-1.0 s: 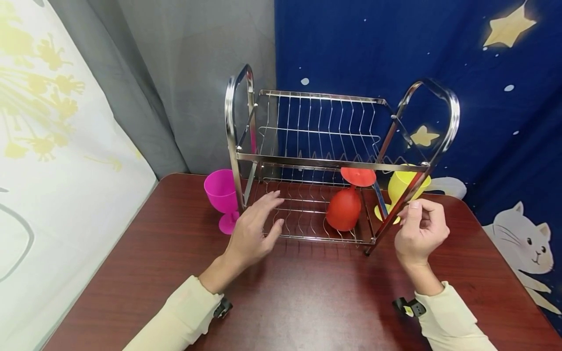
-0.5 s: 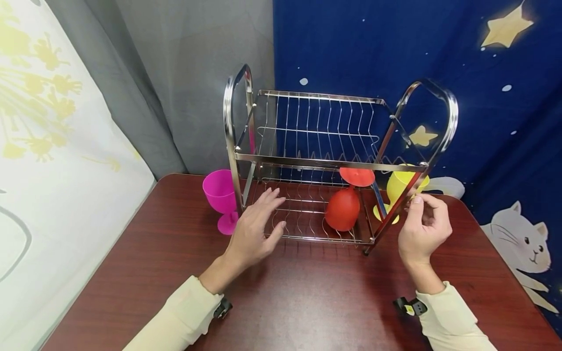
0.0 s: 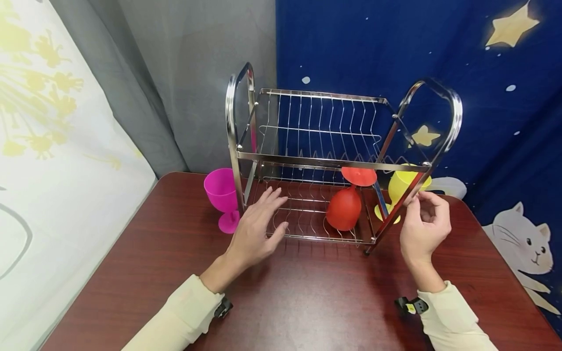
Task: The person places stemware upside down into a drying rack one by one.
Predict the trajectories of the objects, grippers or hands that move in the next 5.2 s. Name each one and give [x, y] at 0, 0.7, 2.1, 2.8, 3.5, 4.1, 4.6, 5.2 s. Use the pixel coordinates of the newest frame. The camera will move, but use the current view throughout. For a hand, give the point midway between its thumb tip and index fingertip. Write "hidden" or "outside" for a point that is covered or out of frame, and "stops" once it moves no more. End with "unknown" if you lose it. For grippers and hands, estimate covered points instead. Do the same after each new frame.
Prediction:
right hand: [415, 195] [412, 190] [409, 187] [407, 184] [408, 183] [408, 184] [410, 184] [419, 184]

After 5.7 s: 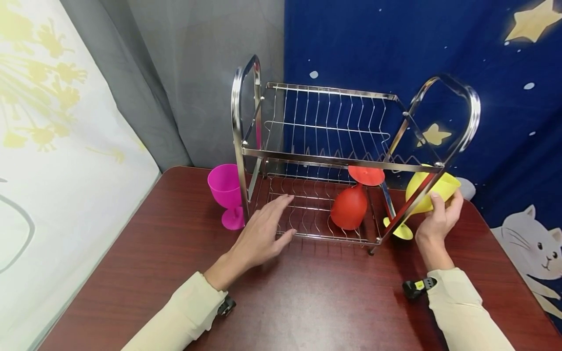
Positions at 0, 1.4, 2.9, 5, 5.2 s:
yellow plastic goblet: [424, 197] [431, 208] [443, 223] hidden hidden
right hand: [439, 187] [442, 192] [452, 203] unknown

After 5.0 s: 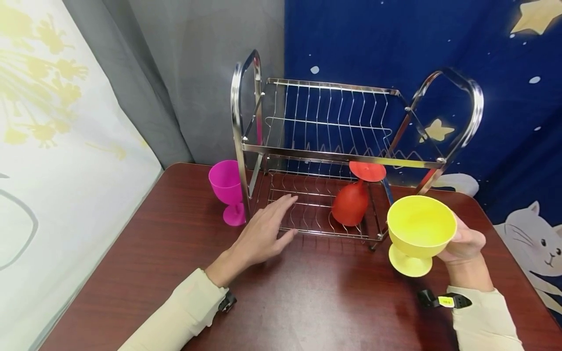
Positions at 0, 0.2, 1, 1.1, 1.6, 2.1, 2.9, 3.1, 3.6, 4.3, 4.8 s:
yellow plastic goblet: hidden hidden [392, 236] [389, 235] [374, 232] [362, 230] [347, 234] [344, 234] [340, 238] stops
left hand: [292, 214] [292, 214] [294, 216] [295, 217] [296, 219] [298, 222] [311, 235] [313, 238] [319, 246] [317, 247] unknown

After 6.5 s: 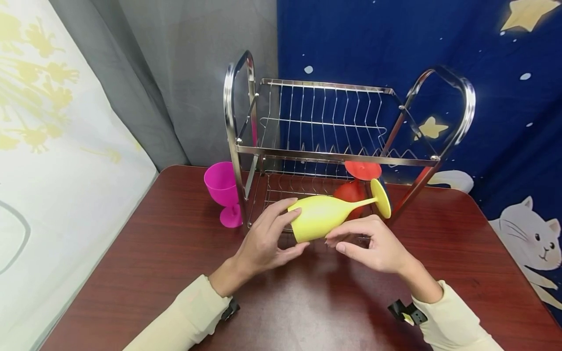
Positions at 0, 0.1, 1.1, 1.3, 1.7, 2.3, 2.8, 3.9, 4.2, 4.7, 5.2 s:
yellow plastic goblet: [330, 214] [330, 213] [332, 215] [332, 215] [334, 215] [333, 212] [331, 207] [330, 200] [329, 199] stops
left hand: [299, 228] [298, 228] [300, 229] [301, 229] [302, 231] [302, 224] [295, 218] [273, 200] [265, 196] [247, 187] [235, 179]
right hand: [328, 243] [328, 243] [328, 220] [329, 216] [330, 214] [330, 211] [324, 207] [322, 202] stops

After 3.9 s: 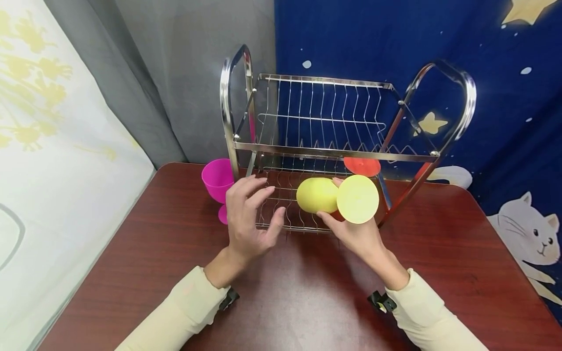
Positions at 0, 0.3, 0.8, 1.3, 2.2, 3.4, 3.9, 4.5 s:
yellow plastic goblet: [328, 197] [327, 196] [324, 196] [325, 194] [320, 194] [314, 191] stops
left hand: [271, 198] [263, 194] [244, 185] [233, 177] [229, 171] stops
right hand: [321, 200] [320, 199] [318, 199] [319, 198] [316, 199] [310, 193] [310, 190] [309, 185]

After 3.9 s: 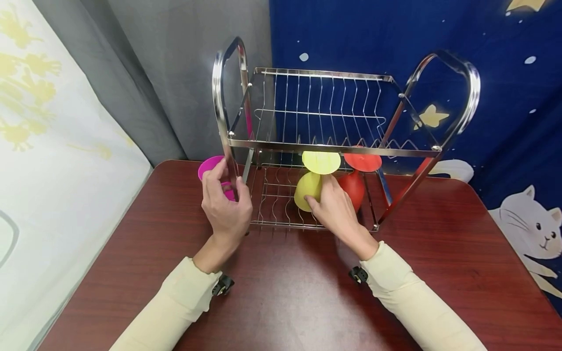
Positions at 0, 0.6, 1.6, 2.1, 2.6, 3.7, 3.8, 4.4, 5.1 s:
left hand: [226, 168] [225, 169] [226, 171] [214, 170] [205, 170] [207, 172] [207, 172] [208, 174] [212, 178]
right hand: [308, 187] [307, 182] [308, 180] [313, 179] [321, 179] [322, 192] [322, 193] [320, 197] unknown

